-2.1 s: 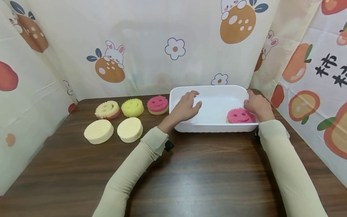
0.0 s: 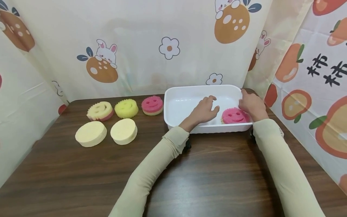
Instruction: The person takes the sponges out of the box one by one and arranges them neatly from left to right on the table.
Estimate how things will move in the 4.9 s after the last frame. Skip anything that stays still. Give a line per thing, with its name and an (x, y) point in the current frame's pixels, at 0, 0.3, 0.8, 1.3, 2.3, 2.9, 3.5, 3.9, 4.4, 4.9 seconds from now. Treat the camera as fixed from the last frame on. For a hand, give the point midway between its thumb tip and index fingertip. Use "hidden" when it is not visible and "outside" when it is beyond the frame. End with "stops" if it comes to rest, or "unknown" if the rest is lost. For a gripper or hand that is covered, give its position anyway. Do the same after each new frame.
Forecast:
left hand: (219, 103) (224, 105) (228, 107) (228, 108) (230, 112) (231, 117) stops

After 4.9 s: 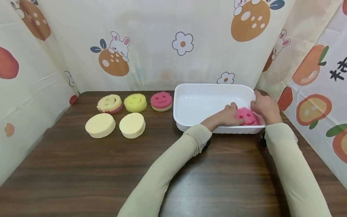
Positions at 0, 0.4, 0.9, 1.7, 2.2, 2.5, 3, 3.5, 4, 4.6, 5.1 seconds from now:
pink smiley-face sponge: (246, 116) (245, 117) (245, 117) (244, 114) (242, 113) (239, 110) (231, 110) (223, 109) (215, 107) (204, 104) (192, 102)
left hand: (242, 116) (241, 115) (240, 113) (238, 109) (236, 106) (232, 103) (225, 101) (218, 99) (210, 97) (199, 93) (187, 91)

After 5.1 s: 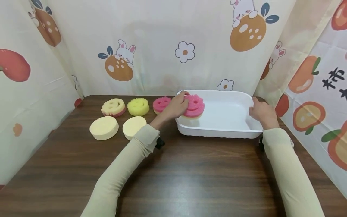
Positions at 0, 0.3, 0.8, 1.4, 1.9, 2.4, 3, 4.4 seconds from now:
pink smiley-face sponge: (193, 107) (188, 106) (182, 106) (174, 109) (168, 111) (164, 113) (161, 118) (164, 123)
left hand: (189, 96) (185, 96) (179, 95) (171, 98) (164, 101) (159, 104) (156, 109) (161, 115)

